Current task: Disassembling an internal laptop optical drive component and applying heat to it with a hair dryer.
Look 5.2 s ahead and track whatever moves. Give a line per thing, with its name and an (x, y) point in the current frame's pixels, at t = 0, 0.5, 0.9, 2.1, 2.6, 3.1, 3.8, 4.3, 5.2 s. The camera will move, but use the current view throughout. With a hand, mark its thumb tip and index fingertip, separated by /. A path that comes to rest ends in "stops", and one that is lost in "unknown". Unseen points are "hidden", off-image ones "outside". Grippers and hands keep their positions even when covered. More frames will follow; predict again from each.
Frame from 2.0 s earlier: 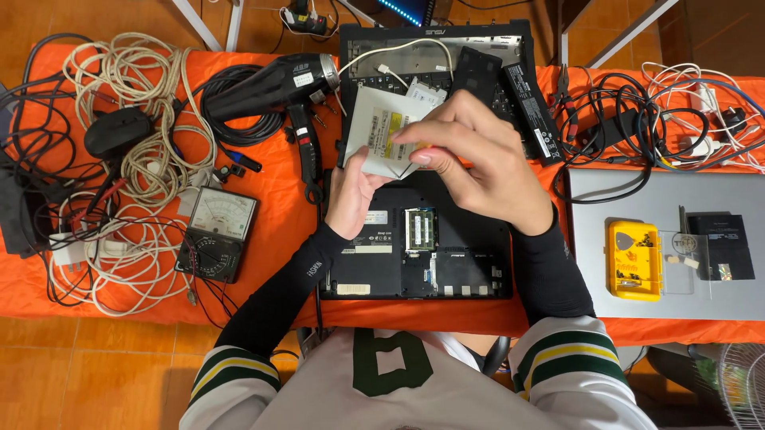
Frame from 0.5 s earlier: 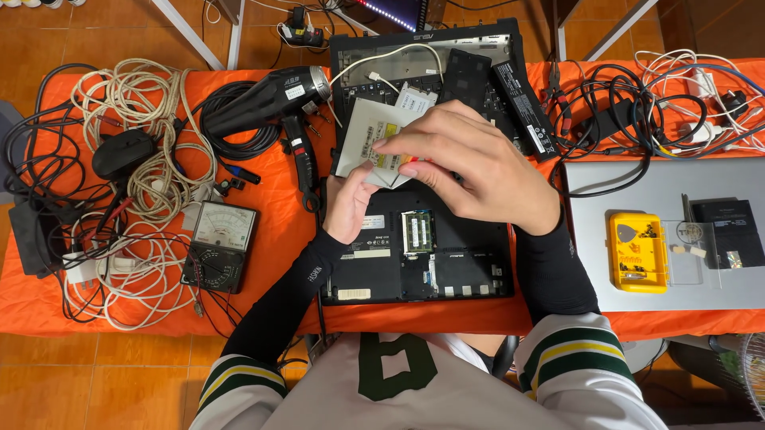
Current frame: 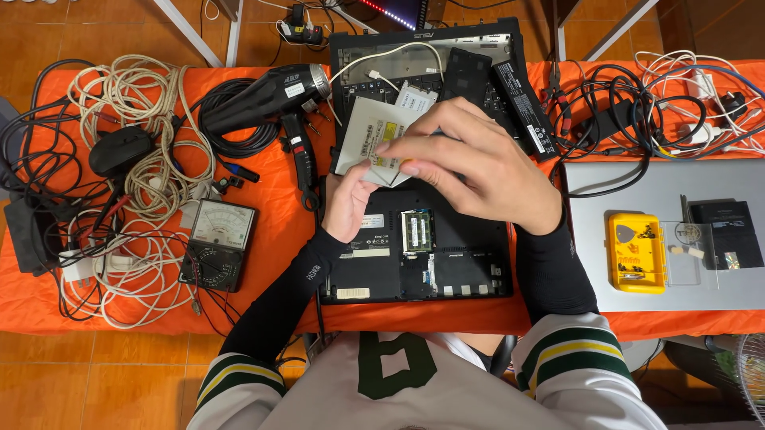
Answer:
laptop optical drive: (373, 140) (373, 139) (372, 139) (372, 141) (380, 144) (384, 145) (387, 143) (390, 146) (384, 150)
yellow and red screwdriver: (404, 162) (409, 161) (410, 163) (412, 161) (423, 154) (436, 145) (429, 125) (420, 133) (416, 130)
left hand: (364, 164)/(376, 149) (363, 165)/(374, 147) (364, 164)/(375, 147) (364, 165)/(373, 150) (376, 175)/(380, 155) (379, 177)/(387, 159) (378, 176)/(392, 170) (390, 181)/(396, 172) (384, 183)/(386, 168)
right hand: (405, 172)/(391, 150) (406, 173)/(391, 148) (407, 177)/(392, 148) (405, 176)/(389, 145) (412, 172)/(403, 134) (415, 159)/(413, 120) (425, 137)/(431, 101) (405, 148)/(408, 107) (399, 152)/(406, 108)

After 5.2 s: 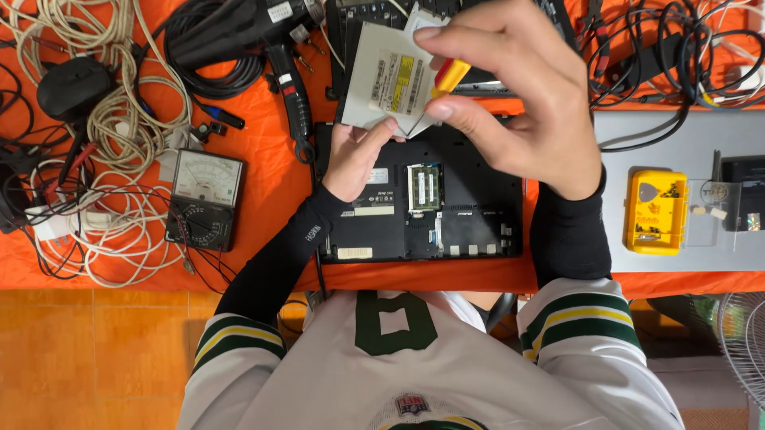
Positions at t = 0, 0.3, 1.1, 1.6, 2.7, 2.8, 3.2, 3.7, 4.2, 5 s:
laptop optical drive: (392, 81) (393, 81) (392, 85) (393, 86) (395, 85) (395, 86) (397, 86) (405, 82) (419, 86) (423, 88)
yellow and red screwdriver: (447, 80) (451, 66) (450, 70) (457, 63) (473, 49) (474, 47) (487, 42) (697, 211) outside outside
left hand: (391, 123)/(393, 104) (392, 123)/(395, 105) (391, 124)/(394, 108) (390, 125)/(394, 106) (389, 125)/(394, 108) (389, 125)/(394, 108) (387, 125)/(393, 107) (386, 123)/(383, 82) (401, 123)/(404, 81) (407, 134)/(407, 88)
right hand: (421, 109)/(437, 48) (437, 98)/(442, 42) (446, 95)/(446, 40) (442, 89)/(444, 37) (464, 68)/(461, 36) (469, 66)/(467, 44) (496, 50)/(495, 44) unknown

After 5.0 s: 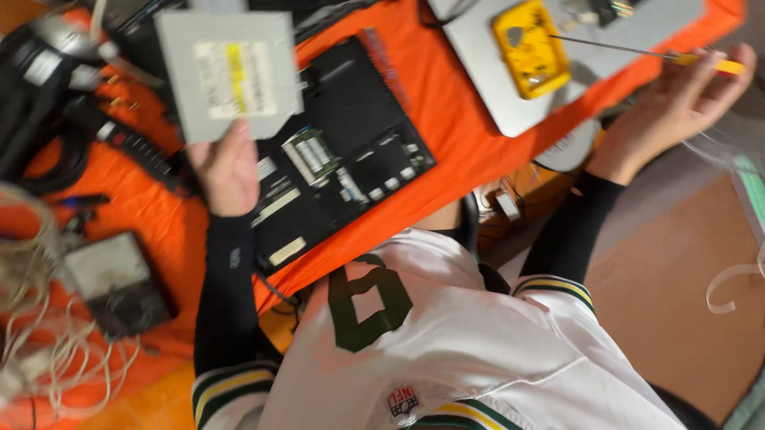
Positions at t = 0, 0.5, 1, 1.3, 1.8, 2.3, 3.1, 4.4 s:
laptop optical drive: (229, 74) (198, 83) (231, 95) (239, 97) (202, 154) (201, 147) (211, 131) (195, 140)
yellow and red screwdriver: (691, 61) outside (292, 58) (305, 72) (287, 146) (279, 145) (274, 142) (273, 127)
left hand: (245, 128)/(217, 82) (244, 137)/(222, 101) (164, 122)/(222, 86) (169, 148)/(230, 105) (98, 186)/(148, 95) (139, 181)/(144, 95) (300, 161)/(138, 111) (282, 162)/(127, 99)
right hand: (713, 62)/(732, 49) outside (272, 65)/(261, 50) (284, 86)/(270, 80) (270, 168)/(271, 169) (266, 177)/(254, 121) (272, 162)/(243, 119) (269, 151)/(236, 111)

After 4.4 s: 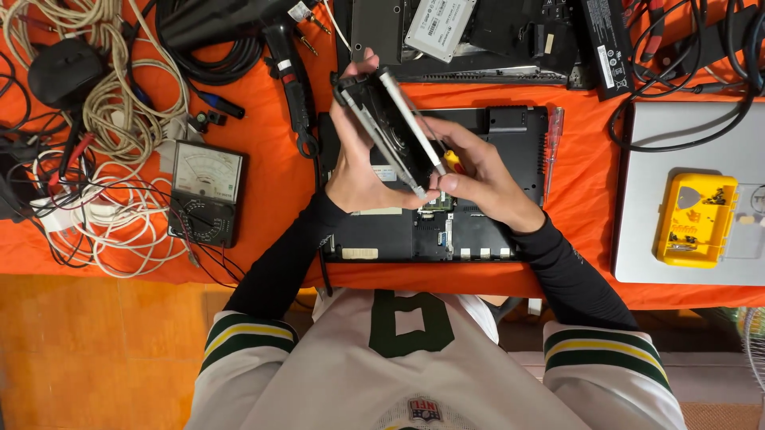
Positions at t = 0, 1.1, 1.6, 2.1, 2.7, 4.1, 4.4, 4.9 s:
laptop optical drive: (380, 134) (348, 98) (356, 95) (344, 77) (346, 68) (311, 80) (334, 85) (341, 84)
silver metal drive cover: (411, 122) (489, 85) (490, 90) (473, 90) (475, 88) (432, 87) (458, 97) (472, 102)
yellow and red screwdriver: (452, 159) (489, 162) (510, 156) (506, 146) (506, 147) (584, 184) (585, 214) (584, 211)
left hand: (436, 191)/(353, 70) (347, 123)/(381, 90) (395, 159)/(404, 117) (387, 143)/(386, 109) (383, 132)/(386, 111) (375, 122)/(357, 85) (394, 130)/(380, 107) (401, 136)/(388, 102)
right hand: (439, 182)/(422, 120) (557, 126)/(457, 110) (497, 134)/(477, 121) (477, 135)/(470, 119) (476, 136)/(472, 116) (574, 208)/(572, 182) (582, 232)/(592, 218) (503, 141)/(491, 123)

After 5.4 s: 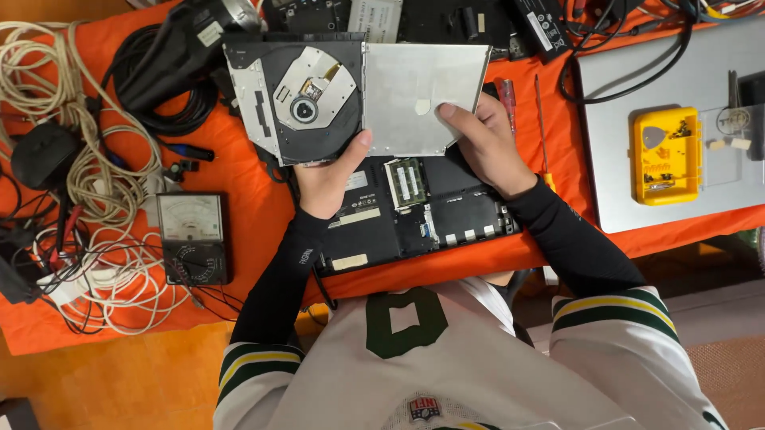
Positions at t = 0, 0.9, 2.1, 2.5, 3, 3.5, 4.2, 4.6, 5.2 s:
laptop optical drive: (299, 99) (307, 108) (316, 107) (314, 108) (314, 105) (314, 106) (298, 89) (370, 151) (373, 139)
silver metal drive cover: (422, 99) (431, 102) (430, 103) (430, 106) (432, 104) (431, 106) (444, 75) (470, 43) (423, 90)
left hand: (364, 138)/(355, 122) (372, 140)/(364, 125) (371, 147)/(364, 126) (371, 147)/(364, 128) (371, 145)/(365, 126) (371, 146)/(365, 129) (341, 127)/(340, 102) (365, 187)/(350, 159) (362, 177)/(304, 132)
right hand: (449, 111)/(432, 99) (439, 115)/(429, 106) (436, 119)/(427, 105) (435, 121)/(426, 108) (436, 120)/(427, 107) (436, 121)/(428, 106) (468, 95)/(456, 86) (494, 75)/(497, 39) (447, 113)/(447, 64)

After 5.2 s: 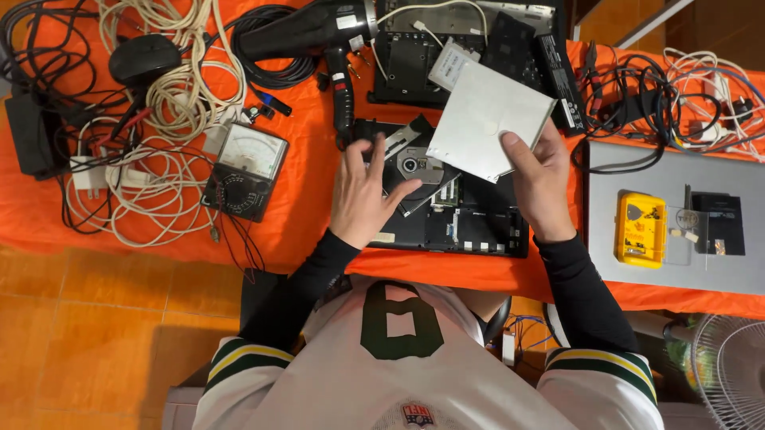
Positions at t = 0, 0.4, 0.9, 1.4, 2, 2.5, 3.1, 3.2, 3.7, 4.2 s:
silver metal drive cover: (490, 119) (360, 50) (245, 20) (180, 45) (320, 52) (368, 62) (401, 74) (405, 71) (405, 97) (406, 105)
black hair dryer: (317, 29) (317, 29) (328, 15) outside (472, 116) (476, 172) (489, 178) (492, 180) (535, 183) (552, 172)
left hand: (415, 181)/(377, 135) (293, 56)/(316, 25) (204, 62)/(211, 25) (165, 99)/(157, 66) (276, 90)/(309, 53) (318, 91)/(361, 65) (356, 115)/(385, 93) (361, 120)/(381, 97) (367, 124)/(392, 108) (361, 122)/(381, 135)
right hand: (508, 136)/(509, 107) (403, 65)/(399, 31) (310, 71)/(339, 65) (352, 50)/(367, 37) (451, 168)/(453, 166) (449, 209)/(451, 203) (453, 211)/(452, 206) (453, 211)/(452, 209) (484, 210)/(484, 203) (499, 201)/(506, 194)

